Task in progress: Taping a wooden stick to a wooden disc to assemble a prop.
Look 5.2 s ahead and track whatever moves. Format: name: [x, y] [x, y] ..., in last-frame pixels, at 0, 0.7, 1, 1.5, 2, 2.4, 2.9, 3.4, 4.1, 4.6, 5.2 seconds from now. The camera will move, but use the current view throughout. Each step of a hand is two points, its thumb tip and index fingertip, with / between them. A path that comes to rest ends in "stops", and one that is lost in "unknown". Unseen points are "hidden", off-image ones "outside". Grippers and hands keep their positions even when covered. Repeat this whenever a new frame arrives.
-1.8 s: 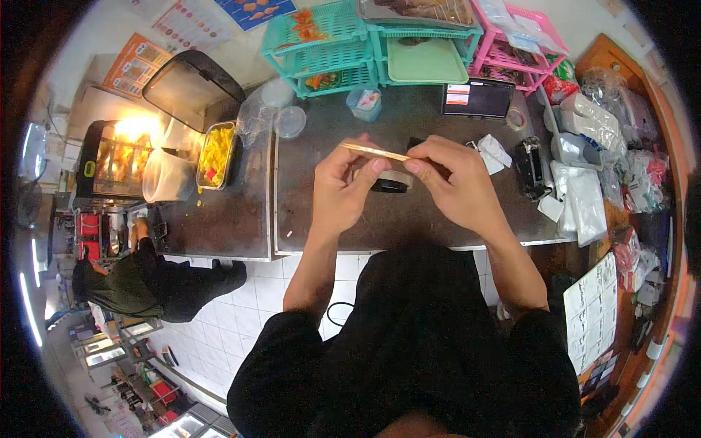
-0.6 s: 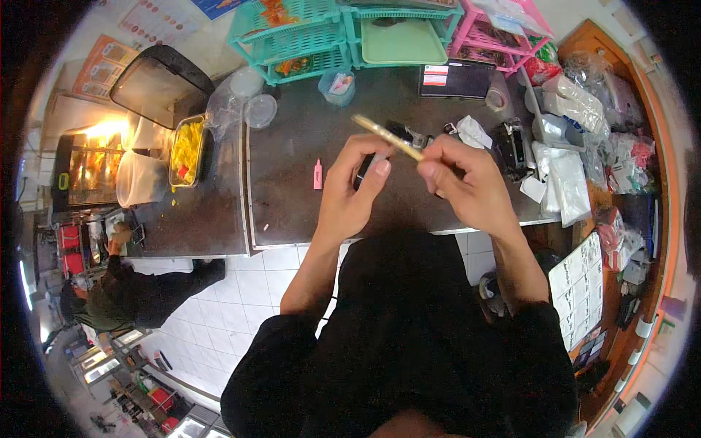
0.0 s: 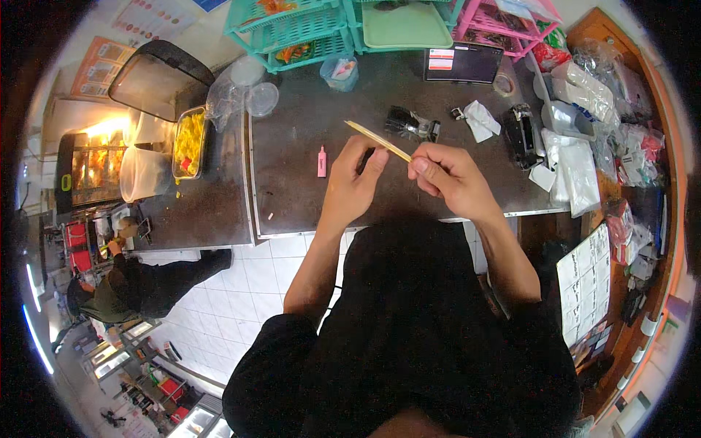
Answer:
thin wooden stick: [381, 142] [381, 147] [375, 150] [372, 156] [372, 147] [368, 157] [360, 151] [360, 156] [358, 149] stops
roll of clear tape: [366, 160] [387, 188] [382, 188] [381, 191] [378, 175] [372, 180] [375, 186] [380, 190] [386, 170] [379, 176] [395, 157]
left hand: [383, 154]/[384, 147] [390, 169]/[394, 166] [384, 166]/[390, 161] [387, 167]/[393, 160] [393, 180]/[393, 158] [391, 176]/[386, 160] [392, 182]/[388, 160] [392, 189]/[388, 164] [372, 152]/[375, 152] [396, 176]/[392, 151] [371, 146]/[377, 144]
right hand: [414, 165]/[416, 175] [407, 176]/[410, 179] [406, 180]/[409, 182] [404, 177]/[406, 182] [407, 175]/[410, 180] [404, 175]/[404, 184] [404, 171]/[403, 181] [405, 179]/[406, 191] [409, 165]/[409, 171] [410, 159]/[403, 179] [411, 159]/[412, 165]

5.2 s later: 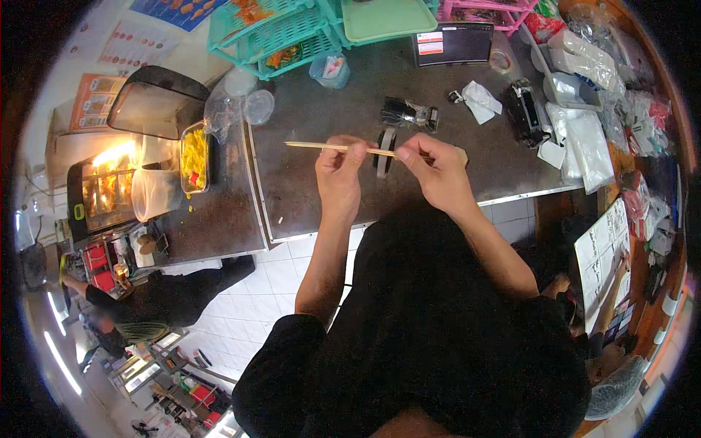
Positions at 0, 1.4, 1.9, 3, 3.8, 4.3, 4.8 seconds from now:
thin wooden stick: [344, 148] [336, 160] [333, 163] [340, 149] [440, 72] hidden hidden
roll of clear tape: [386, 152] [379, 196] [379, 188] [380, 176] [395, 200] [383, 299] [416, 307]
left hand: [359, 144]/[365, 141] [382, 171]/[375, 151] [365, 161]/[369, 158] [353, 144]/[356, 143] [412, 201]/[419, 179] [510, 340]/[503, 340] [439, 349]/[417, 349]
right hand: [402, 153]/[404, 158] [392, 169]/[397, 176] [396, 167]/[400, 183] [399, 151]/[403, 163] [477, 152]/[466, 184] [613, 381]/[580, 406] [582, 420]/[565, 427]

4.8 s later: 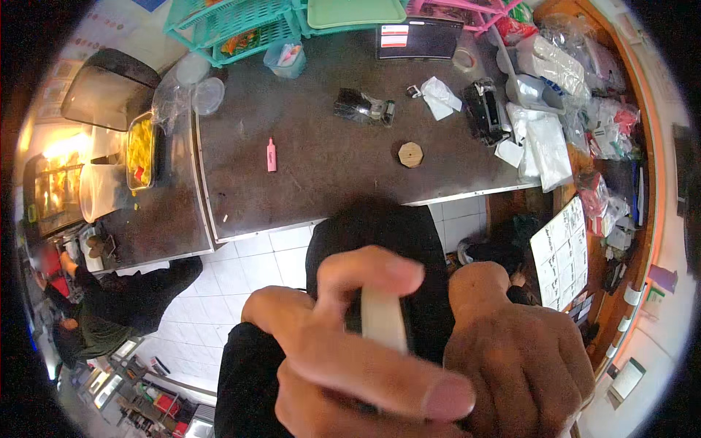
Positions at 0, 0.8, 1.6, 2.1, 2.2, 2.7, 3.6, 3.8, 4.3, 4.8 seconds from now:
thin wooden stick: hidden [488, 150] [235, 401] [209, 433] [205, 434] outside outside outside [151, 434] [144, 429]
roll of clear tape: [382, 323] [320, 158] [320, 158] hidden hidden hidden hidden hidden hidden hidden
brown octagonal disc with black rim: [411, 154] hidden [227, 416] outside outside outside outside outside [155, 436] [147, 430]
left hand: [431, 388]/[406, 393] [418, 162]/[413, 144] [229, 419]/[222, 411] outside outside outside outside outside [155, 437]/[156, 437] [147, 430]/[148, 430]
right hand: [583, 426]/[561, 431] [531, 182]/[523, 199] [239, 399]/[248, 397] [203, 430]/[205, 429] [198, 431]/[199, 430] outside outside outside [149, 432]/[148, 432] [142, 427]/[141, 426]

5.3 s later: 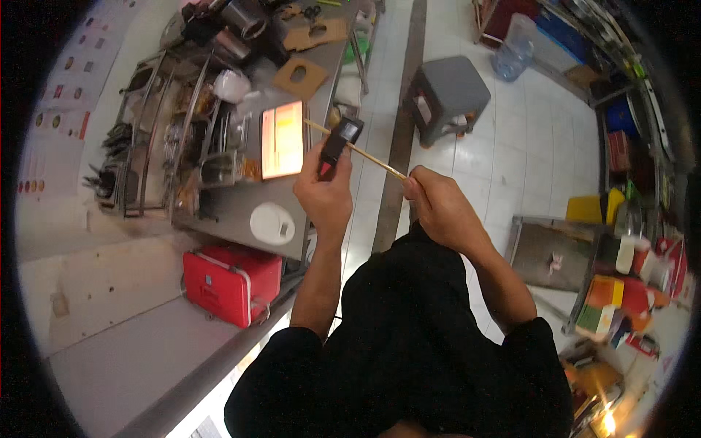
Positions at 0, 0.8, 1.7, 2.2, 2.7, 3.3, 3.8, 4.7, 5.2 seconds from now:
thin wooden stick: [366, 154] outside [316, 22] [378, 15] [382, 16] [387, 18] [365, 24] outside hidden
brown octagonal disc with black rim: [341, 145] [335, 3] [328, 26] [388, 17] [395, 25] [397, 28] [379, 34] outside outside
black-handled scissors: [312, 13] [312, 13] [311, 21] [332, 1] [406, 21] [411, 31] [406, 24] [310, 4] [310, 4]
left hand: [346, 149]/[334, 138] [340, 7]/[328, 2] [330, 22]/[317, 31] [379, 18]/[376, 19] [402, 21]/[388, 23] [405, 25]/[394, 26] [386, 29]/[374, 31] outside outside
right hand: [408, 182]/[413, 182] [348, 2]/[345, 2] [316, 14]/[309, 17] outside [416, 25]/[402, 29] [421, 35]/[415, 33] [415, 28]/[407, 23] outside outside

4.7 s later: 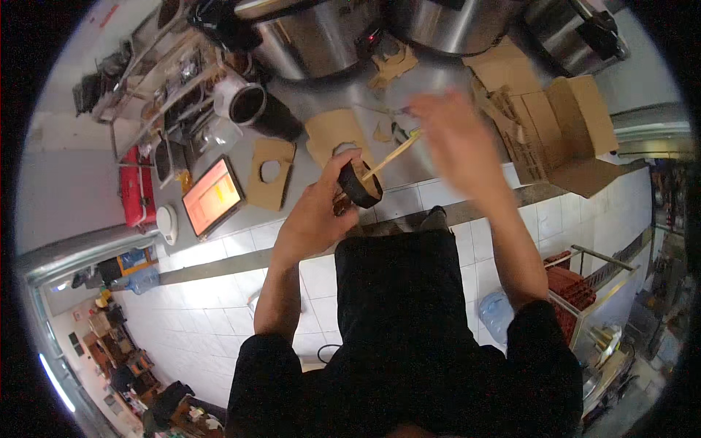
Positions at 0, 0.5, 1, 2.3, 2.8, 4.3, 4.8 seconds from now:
thin wooden stick: [383, 163] hidden hidden [348, 112] [328, 137] [421, 162] [412, 155]
brown octagonal disc with black rim: [360, 184] [381, 138] [389, 112] [340, 124] [317, 147] [412, 170] [421, 153]
left hand: [356, 210]/[354, 159] [357, 150]/[355, 142] [370, 124]/[368, 129] [334, 148]/[335, 144] [311, 174]/[312, 165] [404, 193]/[401, 158] [404, 154]/[377, 128]
right hand: [428, 130]/[424, 112] [413, 148]/[416, 137] [416, 127]/[422, 126] [365, 113]/[370, 112] [337, 140]/[346, 143] [430, 127]/[405, 131] [428, 135]/[397, 119]

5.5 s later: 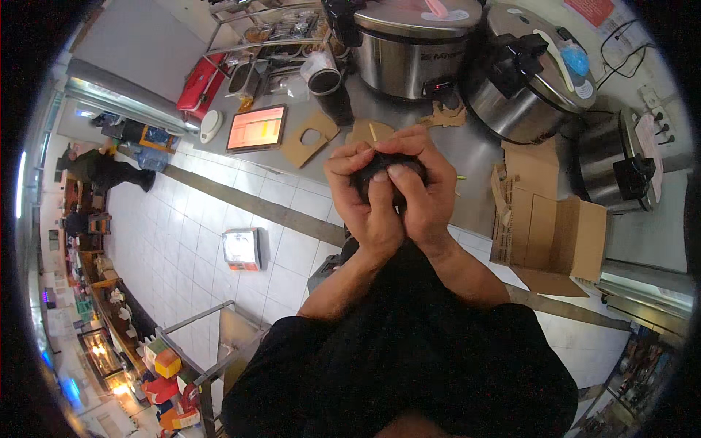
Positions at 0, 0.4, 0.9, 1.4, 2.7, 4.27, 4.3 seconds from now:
thin wooden stick: [373, 134] [396, 150] [358, 150] [298, 171] [112, 220] [76, 220] [77, 221]
brown octagonal disc with black rim: [389, 178] [358, 158] [334, 151] [283, 174] [114, 216] [76, 223] [76, 223]
left hand: [380, 170]/[367, 154] [338, 143]/[343, 127] [300, 153]/[314, 136] [263, 175]/[273, 170] [109, 222]/[112, 222] [76, 226]/[76, 224] [76, 226]/[77, 223]
right hand: [396, 168]/[383, 150] [404, 153]/[393, 124] [378, 160]/[377, 148] [309, 173]/[315, 167] [117, 209]/[122, 211] [77, 218]/[78, 218] [76, 218]/[77, 218]

